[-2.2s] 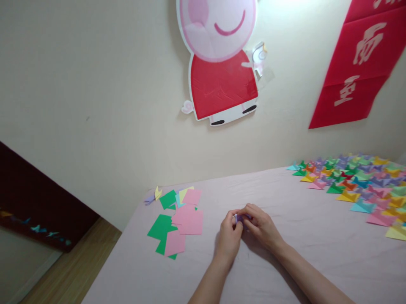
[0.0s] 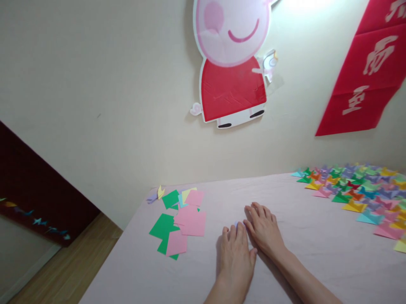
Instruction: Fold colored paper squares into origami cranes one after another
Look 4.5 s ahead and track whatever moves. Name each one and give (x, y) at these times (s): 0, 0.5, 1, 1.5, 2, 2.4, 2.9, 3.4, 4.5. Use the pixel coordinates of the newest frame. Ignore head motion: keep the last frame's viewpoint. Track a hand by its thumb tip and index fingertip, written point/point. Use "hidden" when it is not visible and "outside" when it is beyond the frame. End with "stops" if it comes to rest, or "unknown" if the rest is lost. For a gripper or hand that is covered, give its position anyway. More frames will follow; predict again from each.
purple origami paper: (239, 225) (241, 226) (241, 229) (241, 229) (241, 229) (241, 229) (242, 230) (246, 237) (244, 234)
left hand: (256, 247)/(246, 224) (257, 250)/(246, 226) (252, 255)/(237, 229) (258, 253)/(242, 226) (257, 254)/(237, 228) (256, 254)/(237, 228) (252, 250)/(237, 227) (240, 242)/(243, 244) (236, 245)/(246, 240)
right hand: (249, 218)/(246, 209) (250, 216)/(245, 207) (247, 220)/(242, 208) (247, 220)/(243, 208) (249, 220)/(244, 208) (246, 219)/(241, 207) (254, 219)/(242, 211) (246, 223)/(245, 228) (251, 235)/(249, 242)

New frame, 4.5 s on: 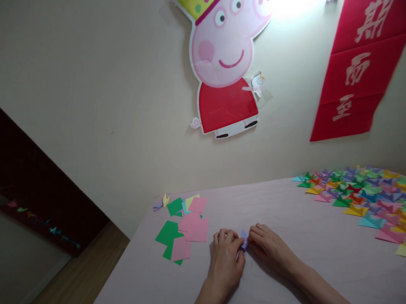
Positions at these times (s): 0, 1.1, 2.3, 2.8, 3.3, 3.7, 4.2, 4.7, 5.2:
purple origami paper: (244, 239) (249, 246) (246, 242) (246, 243) (246, 244) (245, 245) (245, 245) (242, 237) (241, 239)
left hand: (237, 250)/(246, 245) (246, 239)/(246, 243) (243, 235)/(243, 240) (244, 238)/(245, 241) (241, 234)/(245, 239) (243, 234)/(245, 238) (241, 230)/(244, 239) (242, 241)/(242, 233) (239, 250)/(241, 237)
right hand: (252, 240)/(250, 247) (252, 237)/(252, 242) (250, 237)/(251, 241) (250, 237)/(252, 243) (251, 240)/(249, 239) stops

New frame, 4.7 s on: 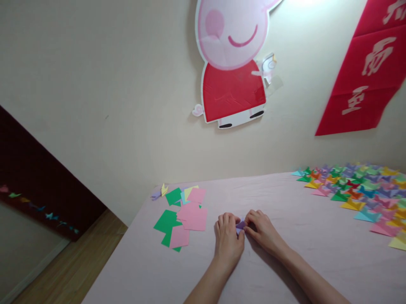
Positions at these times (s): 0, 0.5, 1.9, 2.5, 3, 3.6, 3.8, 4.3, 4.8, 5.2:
left hand: (240, 231)/(241, 224) (237, 239)/(239, 227) (241, 247)/(244, 229) (260, 255)/(248, 233) (264, 252)/(249, 228) (264, 252)/(250, 229) (264, 252)/(250, 229) (264, 253)/(249, 226) (265, 249)/(249, 223) (265, 248)/(248, 223)
right hand: (246, 226)/(246, 230) (247, 227)/(247, 229) (245, 223)/(243, 227) (244, 220)/(242, 225) (249, 214)/(249, 220) (248, 217)/(251, 223) (256, 214)/(256, 215) (253, 217)/(252, 209) (252, 217)/(251, 208) (253, 214)/(249, 205)

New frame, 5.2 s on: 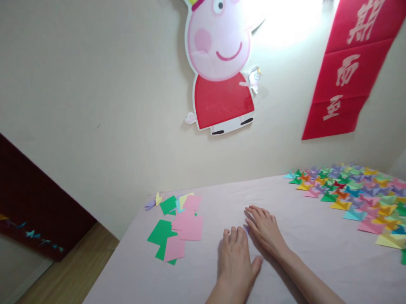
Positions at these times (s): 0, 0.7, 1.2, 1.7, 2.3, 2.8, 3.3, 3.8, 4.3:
purple origami paper: (246, 228) (246, 228) (246, 228) (246, 228) (246, 228) (246, 228) (246, 228) (241, 231) (240, 235)
left hand: (262, 254)/(245, 229) (256, 270)/(232, 239) (266, 266)/(245, 236) (264, 271)/(243, 239) (261, 270)/(240, 242) (265, 260)/(246, 231) (256, 263)/(238, 238) (247, 238)/(240, 228) (245, 237)/(239, 228)
right hand: (249, 219)/(245, 210) (246, 223)/(243, 211) (247, 223)/(246, 210) (244, 227)/(245, 213) (250, 221)/(246, 209) (251, 221)/(246, 210) (255, 219)/(246, 210) (249, 230)/(242, 232) (246, 234)/(244, 237)

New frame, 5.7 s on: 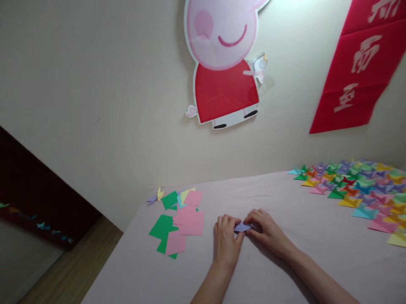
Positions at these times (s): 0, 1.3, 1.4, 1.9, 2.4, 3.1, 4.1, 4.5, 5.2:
left hand: (240, 230)/(243, 224) (240, 227)/(242, 230) (239, 226)/(242, 229) (243, 228)/(243, 232) (237, 220)/(238, 225) (243, 224)/(244, 228) (247, 227)/(247, 236) (246, 225)/(247, 233) (243, 222)/(243, 229)
right hand: (246, 227)/(246, 228) (248, 220)/(250, 227) (250, 219)/(251, 225) (246, 221)/(249, 227) stops

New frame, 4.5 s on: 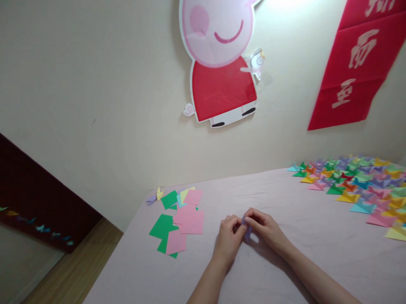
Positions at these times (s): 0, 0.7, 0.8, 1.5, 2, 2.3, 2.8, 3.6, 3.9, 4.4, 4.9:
purple origami paper: (247, 226) (243, 222) (243, 222) (242, 222) (240, 219) (242, 220) (244, 219) stops
left hand: (246, 222)/(247, 231) (243, 220)/(243, 226) (242, 219)/(243, 226) (241, 220)/(240, 227) (239, 220)/(239, 224) (240, 220)/(240, 223) (240, 218)/(241, 223) (239, 216)/(239, 220) (243, 219)/(241, 222) (242, 221)/(242, 226) (244, 222)/(243, 228)

